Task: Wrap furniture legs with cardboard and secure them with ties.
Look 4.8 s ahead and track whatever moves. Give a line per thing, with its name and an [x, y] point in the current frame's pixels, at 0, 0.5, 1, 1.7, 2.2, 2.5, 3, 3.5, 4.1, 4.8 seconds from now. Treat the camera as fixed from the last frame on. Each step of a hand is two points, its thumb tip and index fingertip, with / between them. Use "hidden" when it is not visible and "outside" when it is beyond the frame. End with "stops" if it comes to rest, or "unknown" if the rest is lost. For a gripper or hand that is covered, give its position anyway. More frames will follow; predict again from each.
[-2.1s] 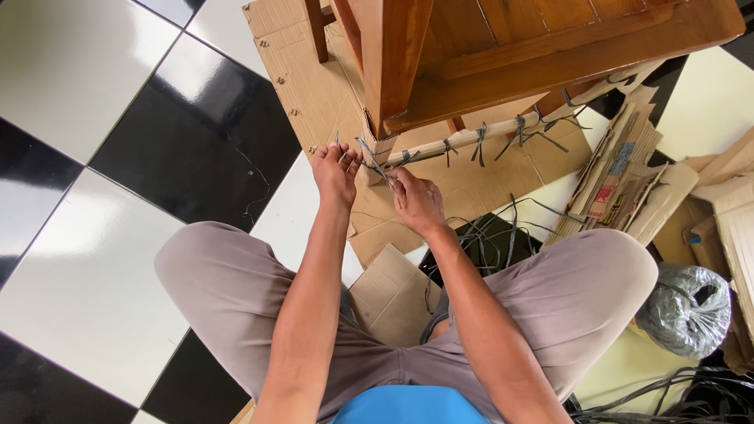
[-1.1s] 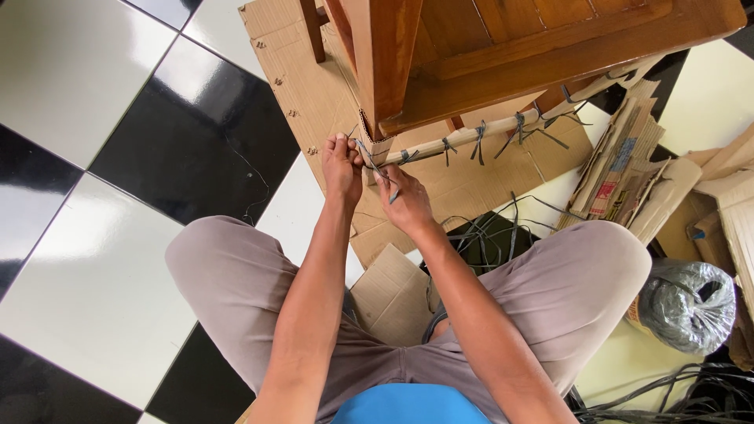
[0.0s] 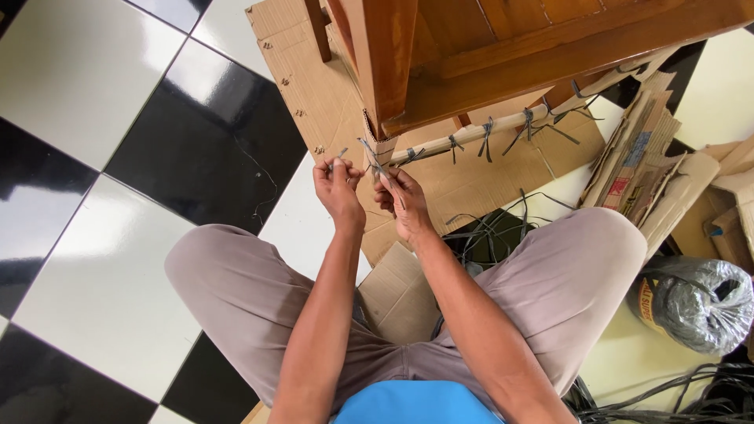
left hand: [337, 159]/[334, 159] [343, 175]/[342, 173] [362, 167]/[362, 167] [370, 177]/[373, 176] [365, 178]/[365, 172] [362, 175]/[362, 174] [356, 150]/[358, 153] [363, 143]/[366, 146] [383, 176]/[369, 167] [380, 178]/[367, 168]
right hand: [381, 175]/[379, 176] [372, 180]/[365, 171] [370, 176]/[365, 174] [379, 177]/[375, 173] [377, 181]/[367, 176] [373, 185]/[367, 177] [382, 184]/[382, 188] [379, 190]/[379, 191] [386, 195]/[387, 200] [458, 210]/[455, 205]

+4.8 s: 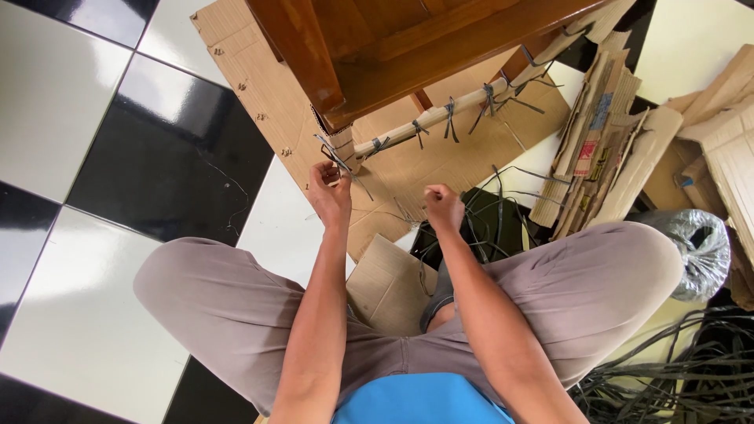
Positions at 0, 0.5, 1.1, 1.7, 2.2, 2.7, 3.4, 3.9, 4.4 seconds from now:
thin black plastic tie: hidden [432, 210] [413, 210] [369, 200] [427, 147] [365, 154] [359, 155] [347, 156] [344, 160]
left hand: [346, 172]/[332, 163] [386, 206]/[379, 199] [391, 212]/[388, 207] [352, 192]/[355, 193] [298, 171]/[290, 160] [321, 154]/[327, 141] [316, 151]/[322, 137] [319, 149]/[326, 141] [325, 171]/[329, 175]
right hand: [431, 193]/[427, 188] [450, 213]/[446, 202] [435, 214]/[428, 211] [386, 209]/[384, 208] [428, 144]/[434, 164] [346, 146]/[353, 151] [344, 143]/[357, 151] [350, 140]/[361, 150] [365, 163]/[366, 169]

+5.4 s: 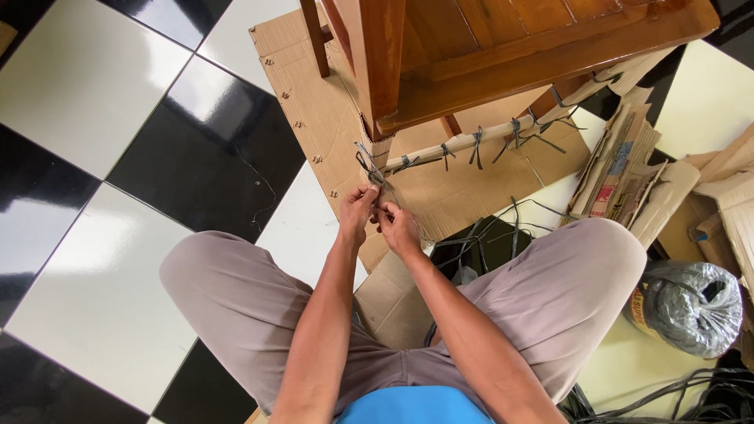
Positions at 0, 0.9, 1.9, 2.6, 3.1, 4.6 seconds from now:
left hand: [376, 188]/[377, 189] [378, 198]/[376, 194] [379, 200]/[374, 198] [378, 206]/[377, 207] [382, 207]/[380, 202] [375, 199]/[375, 203]
right hand: [375, 212]/[373, 213] [369, 214]/[366, 215] [376, 192]/[375, 189] [375, 193]/[376, 195] [380, 190]/[378, 189] [384, 201]/[373, 192]

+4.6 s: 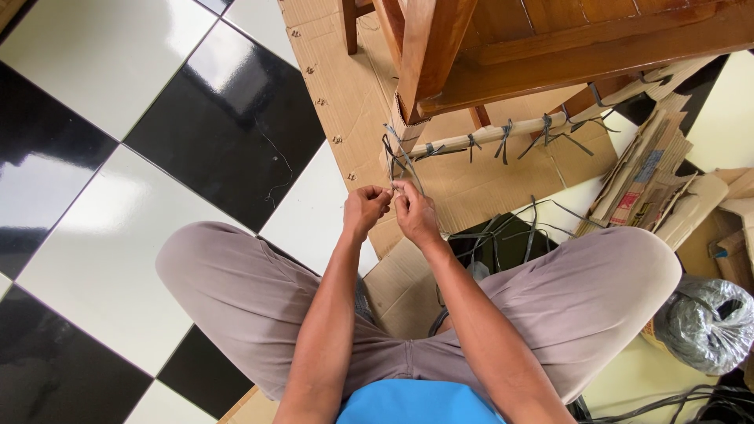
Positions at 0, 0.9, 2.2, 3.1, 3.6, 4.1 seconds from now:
thin black plastic tie: [392, 185] [394, 191] [393, 180] [390, 178] [392, 164] [397, 179]
left hand: [392, 194]/[391, 198] [393, 189]/[394, 192] [389, 178]/[391, 181] [386, 185]/[384, 180] [367, 168]/[366, 168] [394, 193]/[395, 191]
right hand: [402, 197]/[392, 186] [405, 216]/[395, 211] [397, 185]/[398, 190] [400, 182]/[396, 178] [413, 172]/[413, 171] [392, 190]/[389, 191]

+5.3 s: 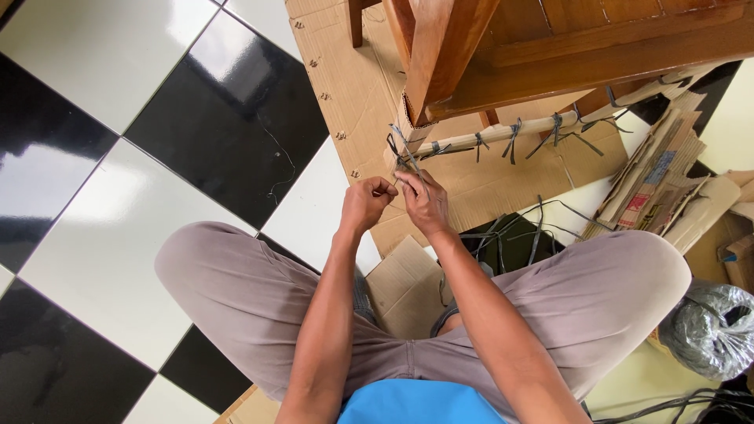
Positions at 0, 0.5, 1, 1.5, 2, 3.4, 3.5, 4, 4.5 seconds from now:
thin black plastic tie: [398, 175] [400, 168] [402, 168] [401, 169] [400, 166] [403, 163] [402, 162] stops
left hand: [391, 200]/[394, 195] [396, 171]/[397, 174] [398, 171]/[398, 174] [395, 176]/[395, 176] [386, 161]/[385, 163] [396, 172]/[390, 173] [395, 174]/[389, 174] [395, 182]/[391, 179] [402, 196]/[399, 193]
right hand: [402, 181]/[394, 175] [399, 179]/[397, 178] [401, 176]/[404, 176] [401, 181]/[398, 175] [404, 181]/[405, 177] [411, 212]/[412, 212] [419, 217]/[419, 217] [464, 226]/[458, 219] [451, 250]/[456, 249]

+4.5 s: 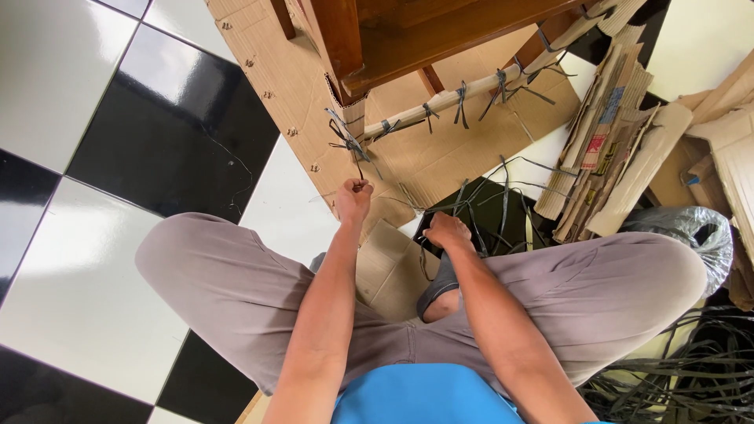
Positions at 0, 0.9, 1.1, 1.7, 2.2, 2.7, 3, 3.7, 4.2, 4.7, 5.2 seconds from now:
long black plastic tie: [423, 250] [395, 237] [382, 225] [397, 225] [388, 217] [377, 197] [369, 179] [352, 196] [347, 197] [341, 191] [335, 185]
left hand: [371, 188]/[367, 185] [388, 192]/[391, 202] [389, 196]/[391, 199] [369, 213]/[369, 212] [329, 156]/[330, 142] [340, 168]/[350, 146] [328, 163]/[326, 164] [353, 175]/[358, 177] [362, 178]/[360, 176] [363, 190]/[362, 184] [356, 190]/[352, 186]
right hand: [428, 231]/[433, 229] [374, 231]/[376, 219] [369, 245]/[371, 238] [411, 176]/[399, 181] [388, 176]/[385, 168] [366, 161]/[366, 165] [378, 161]/[377, 173] [362, 179]/[365, 185] [356, 193]/[354, 192] [356, 180]/[360, 176] [357, 184]/[352, 179]

